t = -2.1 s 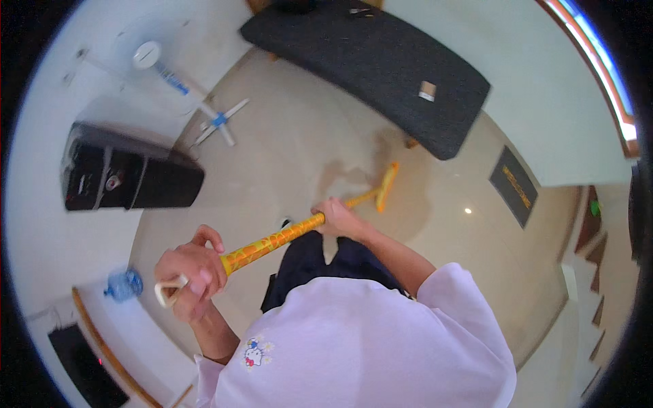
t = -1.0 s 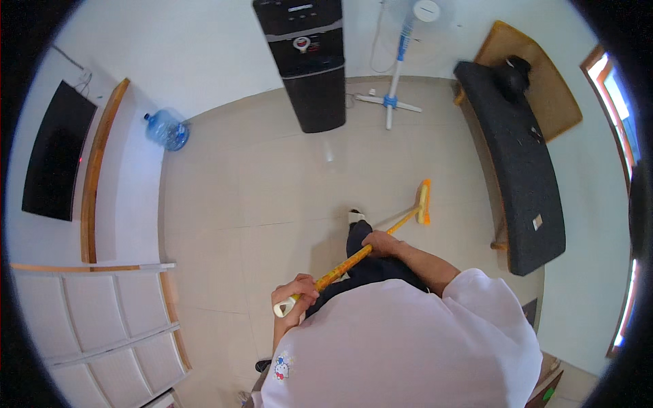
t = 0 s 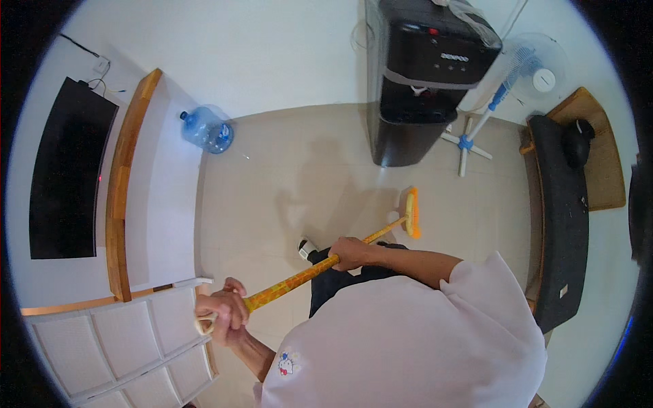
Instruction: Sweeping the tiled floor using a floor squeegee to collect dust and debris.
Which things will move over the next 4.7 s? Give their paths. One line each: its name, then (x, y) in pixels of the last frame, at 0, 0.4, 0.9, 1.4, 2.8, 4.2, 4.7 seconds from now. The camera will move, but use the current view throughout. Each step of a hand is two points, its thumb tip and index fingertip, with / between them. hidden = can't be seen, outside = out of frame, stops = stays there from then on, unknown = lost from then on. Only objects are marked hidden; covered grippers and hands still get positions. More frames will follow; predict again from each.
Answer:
yellow-orange floor squeegee broom: (324, 265) (229, 195) (190, 162) (185, 108) (171, 179) (162, 271) (140, 283)
left hand: (225, 312)/(223, 311) (173, 258)/(171, 258) (111, 179)/(110, 183) (151, 91)/(152, 95) (102, 215)/(103, 211) (142, 363)/(143, 356) (127, 336)/(126, 332)
right hand: (335, 265)/(336, 259) (254, 202)/(254, 196) (224, 180)/(226, 175) (197, 137)/(198, 133) (207, 185)/(210, 178) (189, 260)/(189, 255) (161, 278)/(161, 274)

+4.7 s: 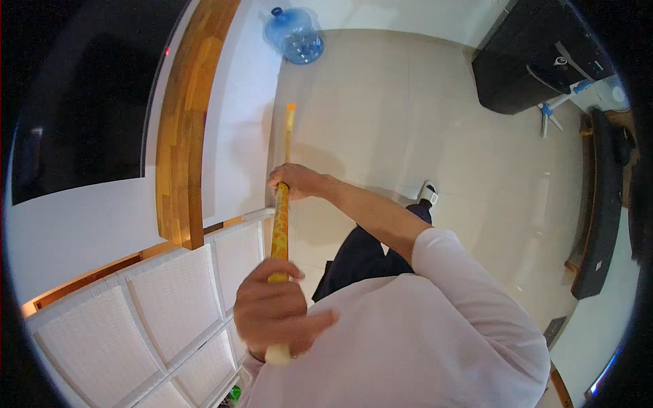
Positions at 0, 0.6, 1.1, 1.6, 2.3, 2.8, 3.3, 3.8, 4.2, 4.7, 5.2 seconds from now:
yellow-orange floor squeegee broom: (283, 199) (275, 205) (438, 263) (504, 270) (576, 222) (566, 250) (615, 225) (575, 279) (594, 284) (571, 302) (605, 287)
left hand: (333, 328)/(334, 319) (180, 338)/(170, 333) (401, 284)/(402, 284) (499, 377)/(487, 374) (617, 281)/(615, 271) (597, 235)/(597, 235) unknown
right hand: (282, 195)/(285, 189) (286, 199)/(290, 193) (425, 254)/(428, 247) (467, 242)/(471, 236) (533, 210)/(536, 204) (538, 253)/(538, 251) (585, 208)/(588, 205) (550, 279)/(550, 278) (571, 261)/(573, 259) (549, 292)/(550, 288) (585, 270)/(587, 266)

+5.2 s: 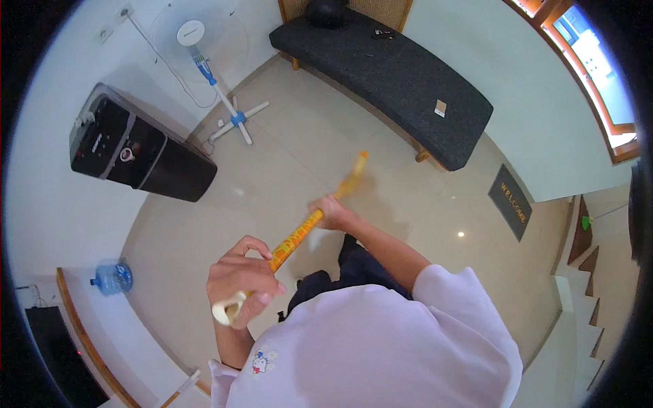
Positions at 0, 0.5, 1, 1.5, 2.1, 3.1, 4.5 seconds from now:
yellow-orange floor squeegee broom: (311, 220) (354, 188) (361, 182) (278, 70) (394, 136) (453, 199) (548, 167)
left hand: (274, 295)/(270, 290) (308, 215)/(306, 216) (328, 139)/(333, 141) (253, 34)/(248, 46) (363, 73)/(364, 75) (502, 233)/(496, 234) (586, 170)/(587, 168)
right hand: (314, 221)/(313, 215) (344, 206)/(343, 200) (365, 209)/(367, 206) (279, 107)/(278, 101) (385, 172)/(386, 170) (419, 211)/(418, 205) (513, 173)/(514, 173)

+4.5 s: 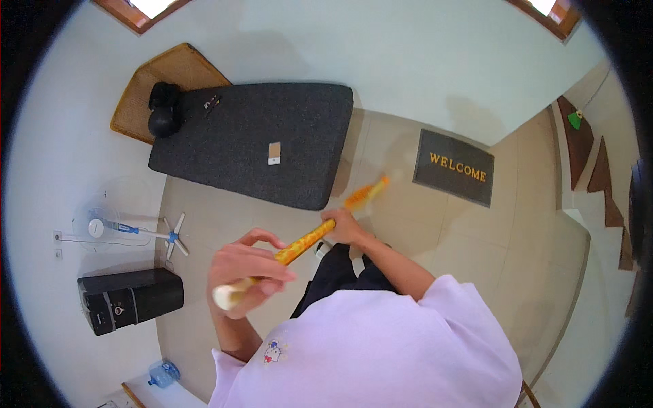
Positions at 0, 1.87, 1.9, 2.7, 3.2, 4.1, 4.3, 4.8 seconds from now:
yellow-orange floor squeegee broom: (321, 231) (362, 189) (359, 191) (366, 218) (395, 243) (346, 293) (298, 315) (312, 369)
left hand: (287, 287)/(292, 277) (295, 178)/(301, 175) (269, 186)/(275, 184) (279, 253)/(281, 256) (336, 261)/(340, 260) (271, 324)/(274, 324) (231, 385)/(239, 384) (248, 402)/(251, 400)
right hand: (325, 227)/(330, 223) (358, 206)/(362, 200) (353, 209)/(356, 202) (370, 231)/(369, 221) (403, 245)/(405, 241) (363, 282)/(364, 273) (322, 286)/(320, 276) (335, 348)/(338, 343)

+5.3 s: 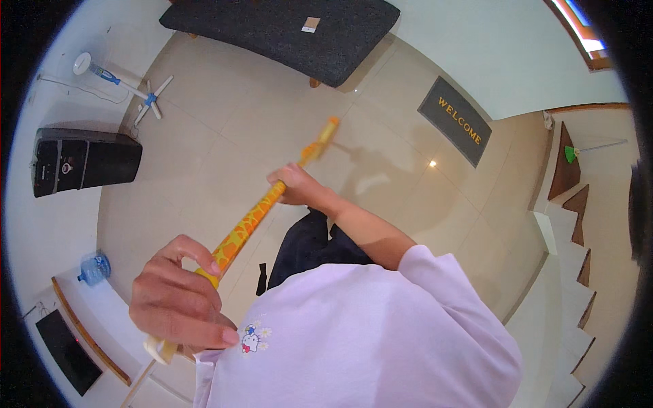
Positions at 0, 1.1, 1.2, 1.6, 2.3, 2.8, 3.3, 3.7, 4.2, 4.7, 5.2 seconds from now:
yellow-orange floor squeegee broom: (273, 194) (350, 257) (343, 263) (183, 306) (190, 279) (97, 252) (112, 246) (111, 254) (119, 284) (147, 307) (158, 348)
left hand: (232, 344)/(220, 339) (315, 336)/(317, 337) (297, 337)/(300, 336) outside (132, 325)/(136, 327) (72, 312)/(77, 314) (63, 290)/(66, 293) (72, 302)/(74, 303) (81, 327)/(83, 326) (106, 343)/(109, 342) (133, 396)/(133, 394)
right hand: (277, 197)/(280, 189) (352, 241)/(351, 233) (352, 246)/(350, 239) (211, 275)/(208, 268) (232, 258)/(233, 253) (130, 241)/(128, 236) (153, 238)/(152, 232) (146, 243)/(146, 238) (154, 268)/(153, 262) (182, 290)/(181, 284) (188, 322)/(188, 318)

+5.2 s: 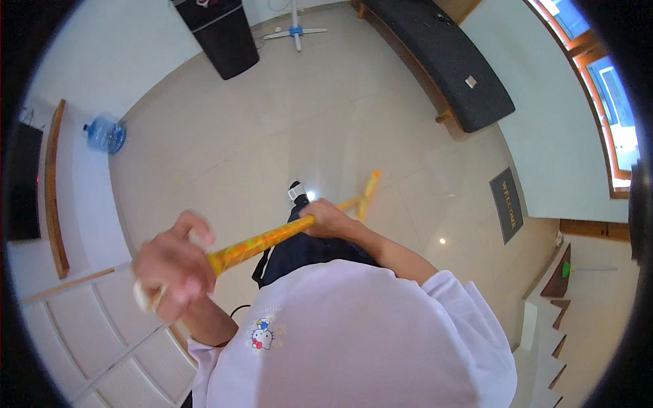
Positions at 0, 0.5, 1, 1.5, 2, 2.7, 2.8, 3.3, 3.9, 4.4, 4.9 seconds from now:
yellow-orange floor squeegee broom: (298, 225) (282, 240) (162, 230) (189, 221) (149, 140) (200, 90) (207, 89) (165, 58) (185, 96) (139, 85) (131, 131)
left hand: (198, 298)/(197, 290) (206, 278)/(211, 281) (87, 300)/(92, 301) (118, 247)/(119, 247) (78, 151)/(78, 153) (143, 59)/(143, 61) (149, 57)/(148, 60) (98, 44)/(97, 47) (125, 65)/(125, 68) (82, 83)/(85, 87) (71, 143)/(71, 146)
right hand: (307, 227)/(312, 223) (300, 241)/(302, 236) (201, 222)/(204, 214) (228, 222)/(229, 217) (189, 155)/(190, 150) (228, 121)/(233, 119) (233, 121)/(239, 120) (183, 91)/(186, 87) (218, 129)/(224, 127) (167, 112)/(170, 105) (167, 146)/(170, 140)

